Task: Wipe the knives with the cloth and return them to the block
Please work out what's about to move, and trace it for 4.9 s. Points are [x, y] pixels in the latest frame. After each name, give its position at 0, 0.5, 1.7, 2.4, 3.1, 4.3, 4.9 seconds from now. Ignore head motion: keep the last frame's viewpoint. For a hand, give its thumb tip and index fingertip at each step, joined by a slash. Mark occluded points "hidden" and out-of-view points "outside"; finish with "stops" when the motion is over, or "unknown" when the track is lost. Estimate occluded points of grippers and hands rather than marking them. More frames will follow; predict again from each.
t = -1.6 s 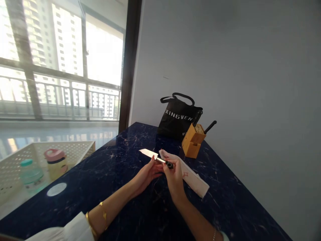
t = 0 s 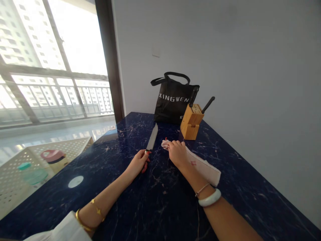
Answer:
large knife with black and silver handle: [150, 145] [156, 144] [160, 152] [157, 146] [159, 151] [158, 149] [157, 147]
pink cloth: [194, 163] [186, 167] [195, 161] [187, 167] [197, 166] [187, 168] [188, 169]
left hand: [149, 151]/[150, 153] [152, 156]/[153, 156] [156, 161]/[158, 159] [149, 161]/[152, 158] [154, 162]/[156, 161] [152, 161]/[151, 159] [152, 160]/[151, 158]
right hand: [170, 146]/[168, 146] [156, 149]/[155, 150] [173, 140]/[173, 139] [154, 152]/[154, 153] [172, 140]/[171, 140] [156, 151]/[155, 151] [157, 148]/[157, 148]

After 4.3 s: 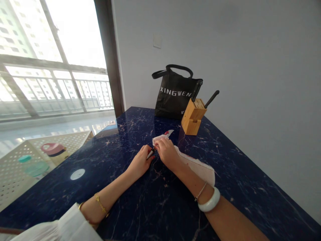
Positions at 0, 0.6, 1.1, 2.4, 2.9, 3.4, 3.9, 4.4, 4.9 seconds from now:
pink cloth: [189, 163] [190, 163] [189, 164] [202, 161] [196, 161] [194, 163] [189, 163] stops
left hand: [153, 156]/[153, 153] [154, 155]/[153, 152] [152, 153]/[151, 150] [157, 156]/[157, 154] [156, 154]/[156, 153] [156, 154]/[156, 155] [151, 144]/[156, 155] [157, 150]/[152, 155] [155, 148]/[152, 154]
right hand: [158, 145]/[156, 146] [159, 143]/[158, 142] [157, 148]/[154, 148] [178, 134]/[177, 134] [168, 139]/[166, 139] [165, 142]/[163, 142] [157, 146]/[155, 145] stops

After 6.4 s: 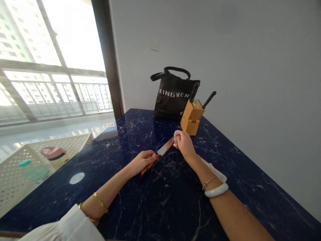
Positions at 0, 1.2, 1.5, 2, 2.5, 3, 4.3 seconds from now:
large knife with black and silver handle: [163, 150] [157, 144] [151, 139] [159, 141] [163, 150] [150, 140] [155, 151]
pink cloth: [202, 161] [193, 162] [189, 163] [176, 170] [176, 170] [188, 166] [187, 174]
left hand: [159, 155]/[159, 160] [155, 150]/[155, 154] [151, 149]/[148, 149] [144, 142]/[145, 135] [153, 146]/[162, 155] [151, 146]/[155, 143] [152, 146]/[158, 144]
right hand: [177, 136]/[175, 137] [164, 143]/[163, 144] [162, 143]/[161, 138] [157, 142]/[160, 143] [165, 147]/[162, 142] [161, 141]/[164, 132] [155, 149]/[152, 148]

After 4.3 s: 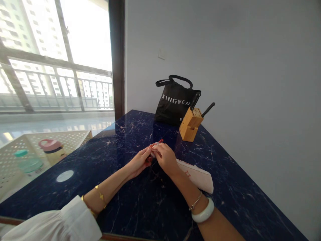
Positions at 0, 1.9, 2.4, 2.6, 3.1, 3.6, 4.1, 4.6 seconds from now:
large knife with black and silver handle: [155, 151] [160, 140] [161, 146] [162, 141] [160, 142] [157, 137] [162, 140] [160, 147]
left hand: [153, 146]/[158, 145] [153, 156]/[151, 139] [152, 147]/[151, 139] [154, 151]/[149, 137] [157, 164]/[162, 154] [157, 160]/[156, 147] [155, 152]/[155, 142] [151, 147]/[150, 140]
right hand: [156, 150]/[153, 149] [154, 151]/[151, 152] [157, 148]/[154, 149] [163, 145]/[160, 145] [158, 148]/[155, 149] [153, 152]/[151, 153] [158, 149]/[155, 149] [156, 150]/[157, 148]

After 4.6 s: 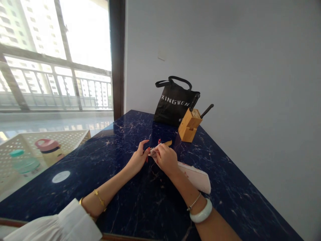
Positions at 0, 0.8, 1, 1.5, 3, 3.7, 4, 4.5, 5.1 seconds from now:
large knife with black and silver handle: [160, 148] [176, 120] [219, 94] [224, 106] [203, 112] stops
pink cloth: [185, 173] [174, 171] [174, 171] [174, 171] [174, 171] [174, 171] [179, 172] [194, 172] [197, 174]
small black-handled paring knife: [206, 112] [206, 112] [206, 112] [206, 112] [205, 107] [153, 137] [135, 136] [145, 134] [165, 143]
left hand: [150, 148]/[149, 141] [144, 142]/[145, 138] [146, 143]/[147, 143] [148, 145]/[149, 145] [153, 150]/[156, 148] [146, 141]/[152, 148] [139, 139]/[143, 143] [147, 141]/[149, 141] [159, 151]/[160, 153]
right hand: [156, 151]/[156, 149] [175, 119]/[178, 119] [211, 90]/[219, 94] [228, 98]/[227, 106] [207, 103]/[205, 108] [156, 138]/[152, 136] [148, 154]/[145, 144] [166, 153]/[163, 151] [170, 145]/[170, 144]

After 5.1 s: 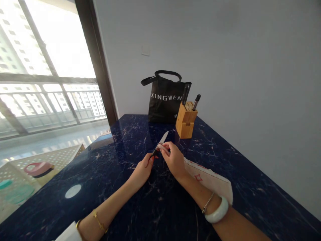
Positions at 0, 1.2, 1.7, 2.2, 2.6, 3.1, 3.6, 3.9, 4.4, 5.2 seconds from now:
small black-handled paring knife: [159, 146] [159, 150] [158, 150] [163, 157] [162, 156] [159, 149] [160, 152] [160, 150] [160, 150] [163, 155]
left hand: [153, 157]/[156, 157] [154, 159]/[157, 160] [154, 159]/[157, 160] [157, 163]/[160, 166] [156, 161]/[160, 165] [155, 160]/[158, 160] [155, 160]/[158, 161] [154, 160]/[157, 160] [155, 159]/[158, 161] [157, 161]/[161, 164]
right hand: [164, 148]/[164, 146] [160, 150]/[159, 151] [161, 152]/[161, 152] [174, 143]/[174, 145] [175, 143]/[174, 143] [162, 151]/[160, 151] [161, 151]/[162, 152] [161, 152]/[162, 153] [162, 151]/[162, 152] [177, 141]/[177, 144]

